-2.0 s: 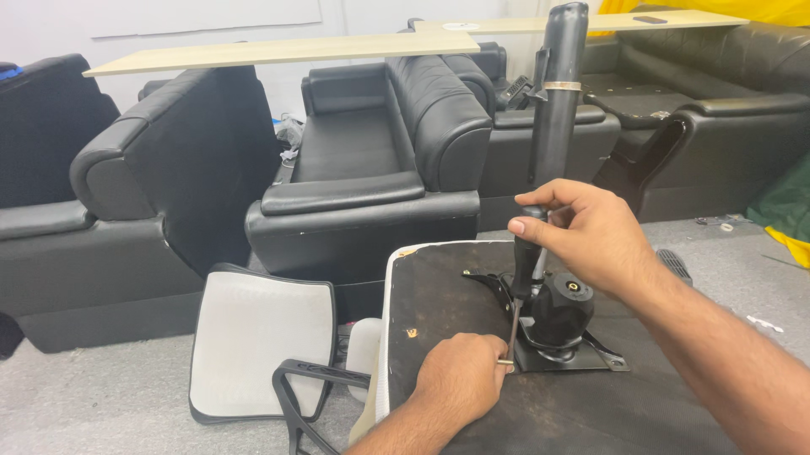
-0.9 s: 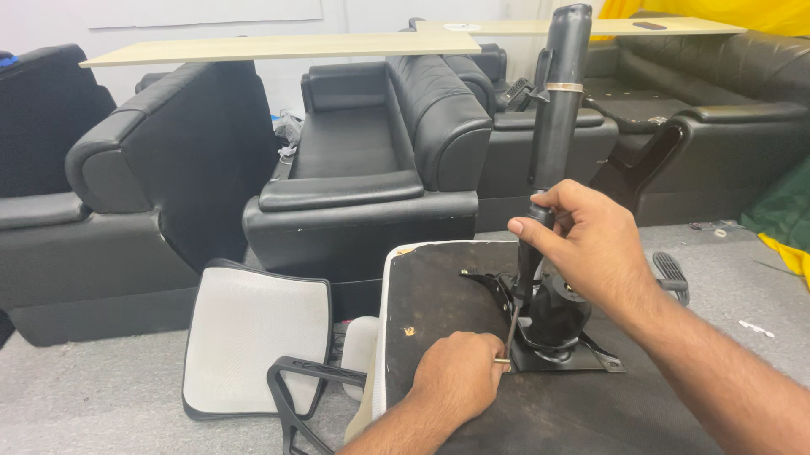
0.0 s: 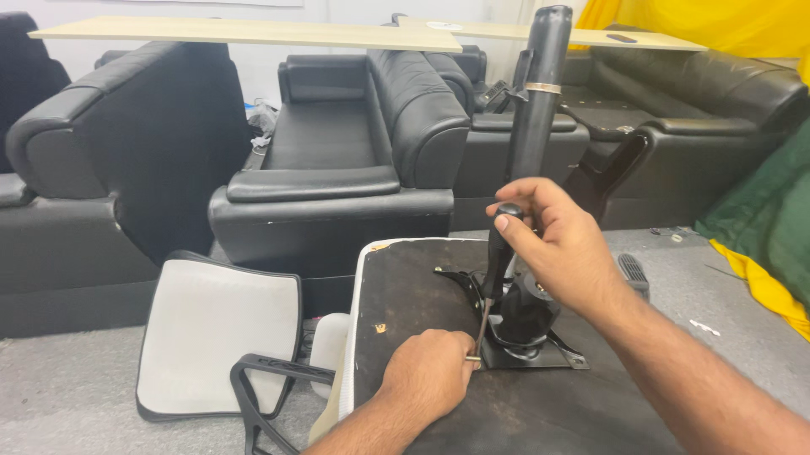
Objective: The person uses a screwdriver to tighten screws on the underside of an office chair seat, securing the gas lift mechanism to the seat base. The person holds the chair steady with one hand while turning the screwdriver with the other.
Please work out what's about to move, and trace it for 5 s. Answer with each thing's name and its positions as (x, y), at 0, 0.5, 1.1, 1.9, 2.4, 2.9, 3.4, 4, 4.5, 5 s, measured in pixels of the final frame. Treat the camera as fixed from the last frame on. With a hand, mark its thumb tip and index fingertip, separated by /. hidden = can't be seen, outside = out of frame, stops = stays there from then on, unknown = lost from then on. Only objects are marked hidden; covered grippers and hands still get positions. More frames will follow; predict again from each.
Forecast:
black-handled screwdriver: (495, 276) (494, 273) (491, 281) (494, 280) (485, 279) (484, 282) (494, 281) (494, 280) (488, 283) (511, 277)
right hand: (498, 222)/(496, 202) (498, 229)/(501, 191) (491, 236)/(488, 210) (474, 227)/(491, 211) (470, 241)/(479, 208) (466, 235)/(469, 200) (460, 237)/(507, 221) (475, 209)/(485, 214) (473, 229)/(467, 230) (505, 233)/(506, 205)

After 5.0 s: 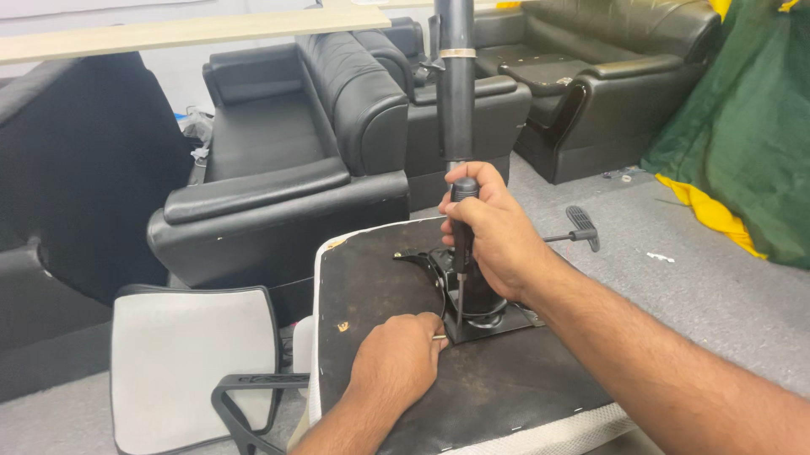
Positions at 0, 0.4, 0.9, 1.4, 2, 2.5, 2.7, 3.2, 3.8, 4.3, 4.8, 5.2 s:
black-handled screwdriver: (462, 253) (452, 258) (477, 246) (544, 268) (496, 245) (469, 250) (470, 248) (471, 250) (469, 254) (457, 257) (449, 259) (449, 262)
right hand: (449, 211)/(448, 181) (439, 220)/(442, 184) (486, 198)/(503, 168) (573, 224)/(573, 215) (505, 194)/(515, 164) (464, 201)/(469, 175) (467, 203)/(471, 177) (462, 214)/(477, 180) (458, 213)/(478, 179) (448, 205)/(462, 177) (440, 213)/(432, 176) (427, 217)/(443, 180)

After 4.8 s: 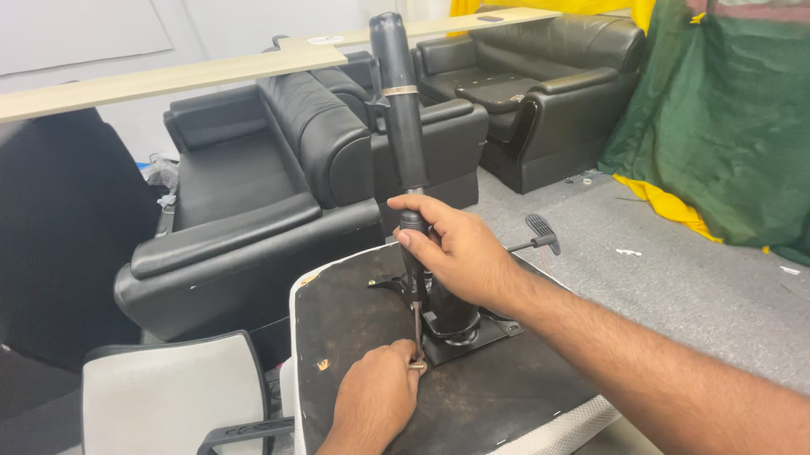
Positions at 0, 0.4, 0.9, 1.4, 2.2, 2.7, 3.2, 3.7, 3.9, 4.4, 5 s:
right hand: (402, 237)/(391, 202) (389, 242)/(401, 205) (379, 253)/(376, 216) (364, 248)/(376, 222) (383, 230)/(413, 222) (386, 224)/(421, 224) (375, 234)/(426, 226) (397, 253)/(385, 220) (395, 261)/(385, 219) (386, 257)/(384, 212) (386, 242)/(390, 211)

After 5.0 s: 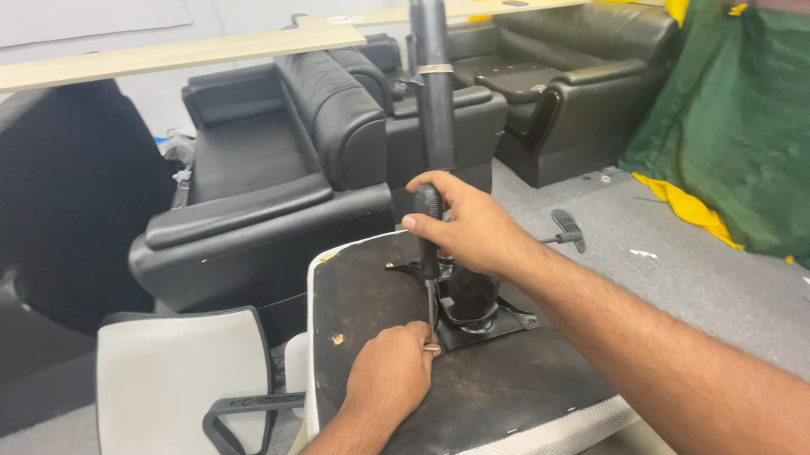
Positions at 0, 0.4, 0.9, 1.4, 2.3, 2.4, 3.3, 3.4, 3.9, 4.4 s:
black-handled screwdriver: (429, 263) (434, 263) (445, 257) (437, 262) (430, 265) (433, 264) (435, 264) (436, 262) (442, 266) (432, 277)
right hand: (408, 226)/(412, 195) (420, 223)/(416, 193) (435, 217)/(430, 195) (426, 229)/(421, 187) (415, 241)/(408, 227) (413, 225)/(423, 220) (413, 222)/(432, 207) (422, 229)/(430, 217) (422, 229)/(438, 214) (408, 241)/(424, 223)

